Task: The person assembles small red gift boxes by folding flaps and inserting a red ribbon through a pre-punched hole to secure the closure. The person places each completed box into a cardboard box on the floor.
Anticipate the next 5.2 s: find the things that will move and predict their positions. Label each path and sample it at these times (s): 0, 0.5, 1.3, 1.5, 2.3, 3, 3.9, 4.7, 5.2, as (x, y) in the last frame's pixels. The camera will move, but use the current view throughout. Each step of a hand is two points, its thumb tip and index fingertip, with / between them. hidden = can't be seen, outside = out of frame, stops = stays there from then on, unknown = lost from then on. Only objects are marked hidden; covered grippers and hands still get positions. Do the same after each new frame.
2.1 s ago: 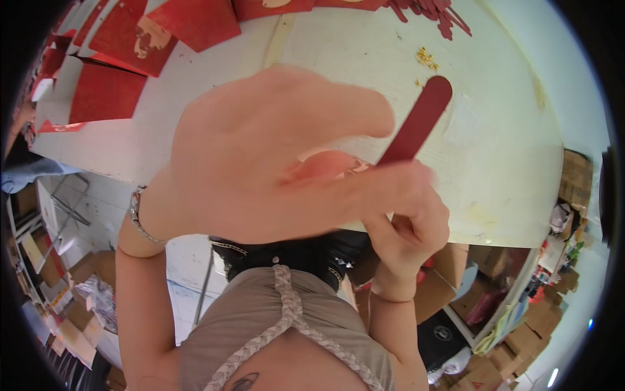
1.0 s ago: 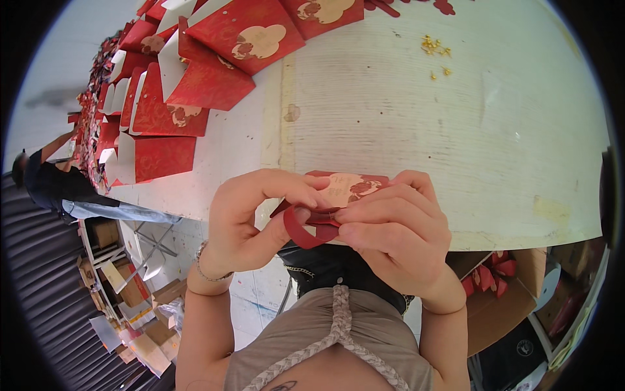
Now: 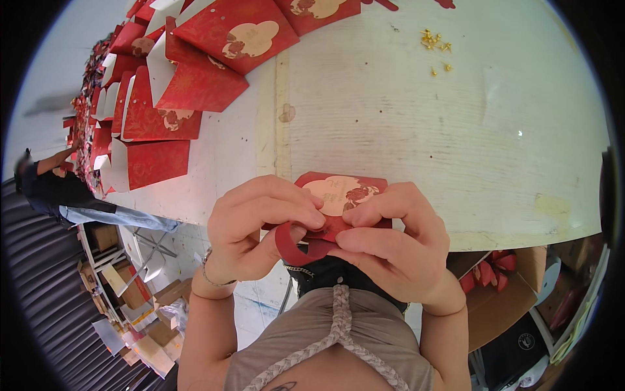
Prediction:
red gift box: (339, 203) (335, 203) (330, 212) (330, 219) (327, 216) (336, 222) (343, 223) (370, 234) (358, 236)
dark red ribbon strip: (301, 247) (294, 254) (302, 276) (309, 282) (313, 275) (313, 270) (315, 269) (316, 269) (315, 261)
left hand: (307, 227)/(315, 218) (297, 232)/(307, 225) (324, 261)/(317, 245) (322, 259)/(321, 252) (322, 243)/(325, 249) (318, 236)/(322, 245) (323, 233)/(324, 242) (330, 236)/(325, 240) (329, 232)/(322, 234)
right hand: (343, 250)/(348, 239) (341, 251)/(343, 235) (352, 253)/(349, 242) (348, 238)/(341, 232) (346, 236)/(351, 234) (345, 228)/(351, 229) (348, 234)/(359, 227) (357, 224)/(363, 213) (352, 221)/(329, 208)

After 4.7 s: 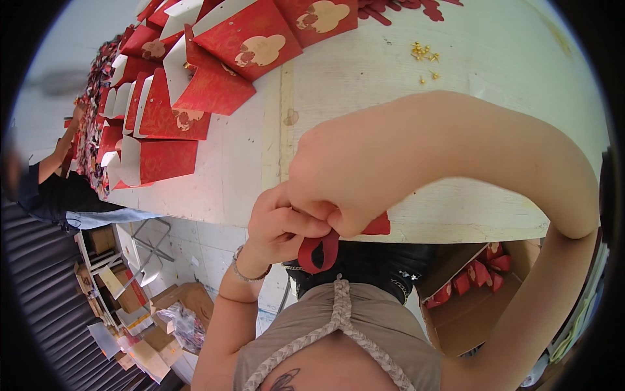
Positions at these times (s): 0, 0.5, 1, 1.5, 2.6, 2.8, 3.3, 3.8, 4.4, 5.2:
red gift box: (366, 220) (356, 222) (347, 224) (352, 227) (342, 201) (342, 199) (342, 198) (340, 199) (342, 200) (337, 220)
dark red ribbon strip: (318, 251) (318, 245) (312, 234) (316, 235) (312, 234) (316, 234) (324, 248) (332, 249) (333, 255) (350, 224)
left hand: (330, 224)/(327, 225) (329, 221)/(324, 220) (328, 216)/(314, 216) (337, 223)/(311, 219) (302, 208)/(298, 204) (319, 209)/(289, 207) (305, 231)/(304, 229) (325, 227)/(329, 220) (329, 227)/(331, 222) (335, 224)/(324, 208)
right hand: (355, 210)/(359, 200) (350, 209)/(330, 197) (348, 209)/(362, 199) (340, 214)/(339, 201) (342, 243)/(339, 235) (346, 243)/(344, 233) (349, 234)/(350, 222) (351, 233)/(351, 222) (362, 240)/(351, 228) (348, 230)/(350, 213)

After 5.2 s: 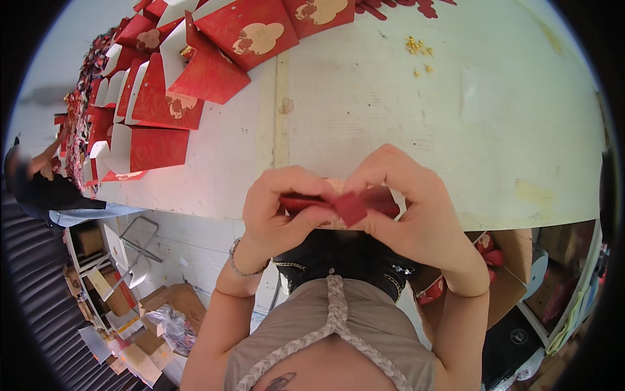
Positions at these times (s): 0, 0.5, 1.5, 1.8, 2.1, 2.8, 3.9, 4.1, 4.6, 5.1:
red gift box: (337, 203) (343, 219) hidden hidden hidden hidden hidden hidden hidden hidden
dark red ribbon strip: (351, 207) (366, 204) hidden hidden hidden hidden hidden hidden hidden hidden
red gift box: (202, 68) (202, 68) (320, 143) (340, 145) (354, 162) (344, 169) (343, 175) (348, 130) (327, 131) (330, 126)
left hand: (333, 209)/(323, 191) (339, 210)/(335, 190) (294, 206)/(234, 143) (282, 196)/(286, 132) (317, 147)/(308, 154) (304, 137)/(310, 120) (295, 146)/(303, 130) (309, 111)/(305, 85) (298, 112)/(291, 101) (298, 112)/(280, 103)
right hand: (349, 214)/(352, 194) (354, 210)/(362, 195) (324, 200)/(356, 170) (348, 192)/(369, 160) (381, 158)/(382, 153) (364, 138)/(363, 116) (357, 150)/(353, 147) (373, 130)/(376, 114) outside outside

